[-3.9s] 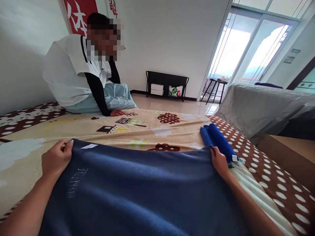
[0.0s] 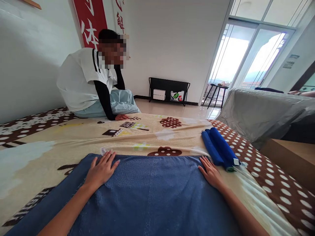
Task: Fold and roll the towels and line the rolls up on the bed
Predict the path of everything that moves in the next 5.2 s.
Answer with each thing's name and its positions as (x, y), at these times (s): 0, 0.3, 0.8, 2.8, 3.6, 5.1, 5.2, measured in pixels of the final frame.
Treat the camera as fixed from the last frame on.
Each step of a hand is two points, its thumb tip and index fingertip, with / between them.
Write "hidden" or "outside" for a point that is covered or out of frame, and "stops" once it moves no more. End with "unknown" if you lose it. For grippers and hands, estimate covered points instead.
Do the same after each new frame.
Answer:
slate-blue embroidered towel: (148, 197) (148, 198) (145, 198) (143, 207) (141, 203) (139, 204) (137, 203)
left hand: (118, 162)/(116, 153) (108, 160)/(103, 153) (108, 159)/(104, 152) unknown
right hand: (198, 167)/(199, 158) (198, 165)/(198, 157) (187, 164)/(188, 156) (213, 230)/(211, 208) (196, 162)/(196, 156) stops

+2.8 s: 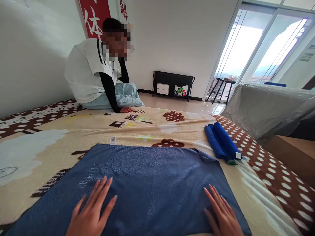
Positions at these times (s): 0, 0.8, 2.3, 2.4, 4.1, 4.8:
slate-blue embroidered towel: (148, 191) (146, 188) (144, 189) (142, 188) (156, 189) (175, 165)
right hand: (211, 214)/(211, 195) (198, 154)/(198, 149) (199, 155)/(198, 149) (198, 156)/(198, 149) (208, 217)/(194, 218) (268, 116)/(253, 114)

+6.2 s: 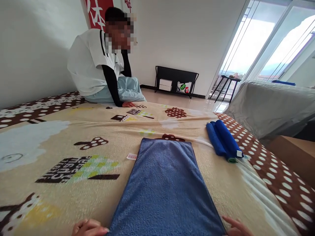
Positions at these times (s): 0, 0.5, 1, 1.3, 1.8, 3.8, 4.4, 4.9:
slate-blue embroidered towel: hidden hidden (165, 194) (166, 187) (167, 172) (170, 186) (167, 183) (166, 178)

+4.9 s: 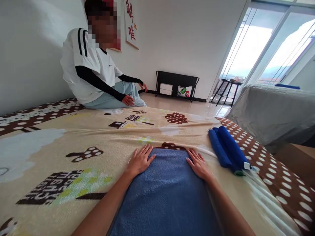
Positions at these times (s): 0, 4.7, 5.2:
slate-blue embroidered towel: (166, 195) (167, 213) (167, 206)
right hand: (187, 160)/(187, 151) outside outside/(168, 233)

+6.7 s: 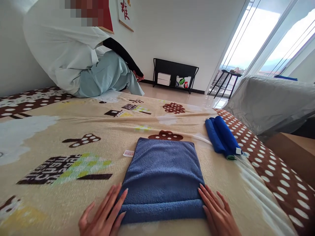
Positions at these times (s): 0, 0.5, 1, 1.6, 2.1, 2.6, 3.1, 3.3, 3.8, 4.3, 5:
slate-blue embroidered towel: (164, 184) (163, 182) (163, 188) (163, 187) (163, 186) (164, 181) (163, 190) (164, 190) (163, 187) (163, 189) (164, 192)
right hand: (205, 207)/(200, 190) (209, 214)/(205, 201) (212, 211)/(205, 202) (187, 210)/(181, 194) (199, 205)/(201, 188) (213, 209)/(206, 195) (174, 217)/(165, 206) (188, 210)/(186, 191) (170, 211)/(170, 189) (209, 213)/(202, 201) (202, 200)/(192, 188)

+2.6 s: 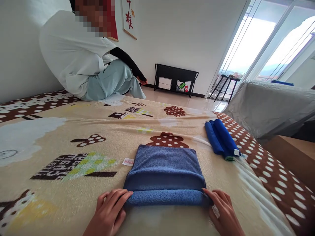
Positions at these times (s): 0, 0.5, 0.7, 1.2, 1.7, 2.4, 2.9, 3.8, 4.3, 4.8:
slate-blue embroidered towel: (166, 179) (165, 187) (165, 187) (164, 184) (165, 186) (165, 189) (163, 188) (163, 185) stops
left hand: (120, 206)/(132, 196) (158, 208)/(168, 196) (142, 206)/(147, 191) (154, 203)/(156, 185) (120, 214)/(133, 198) (136, 200)/(147, 188) (125, 189)/(128, 181) (135, 156)/(136, 157) (143, 174)/(152, 167) (123, 211)/(139, 195)
right hand: (212, 206)/(205, 192) (175, 211)/(167, 201) (188, 206)/(186, 189) (171, 206)/(171, 186) (209, 211)/(202, 199) (201, 197)/(192, 186) (203, 190)/(199, 180) (195, 160)/(194, 161) (189, 176)/(182, 170) (201, 208)/(191, 194)

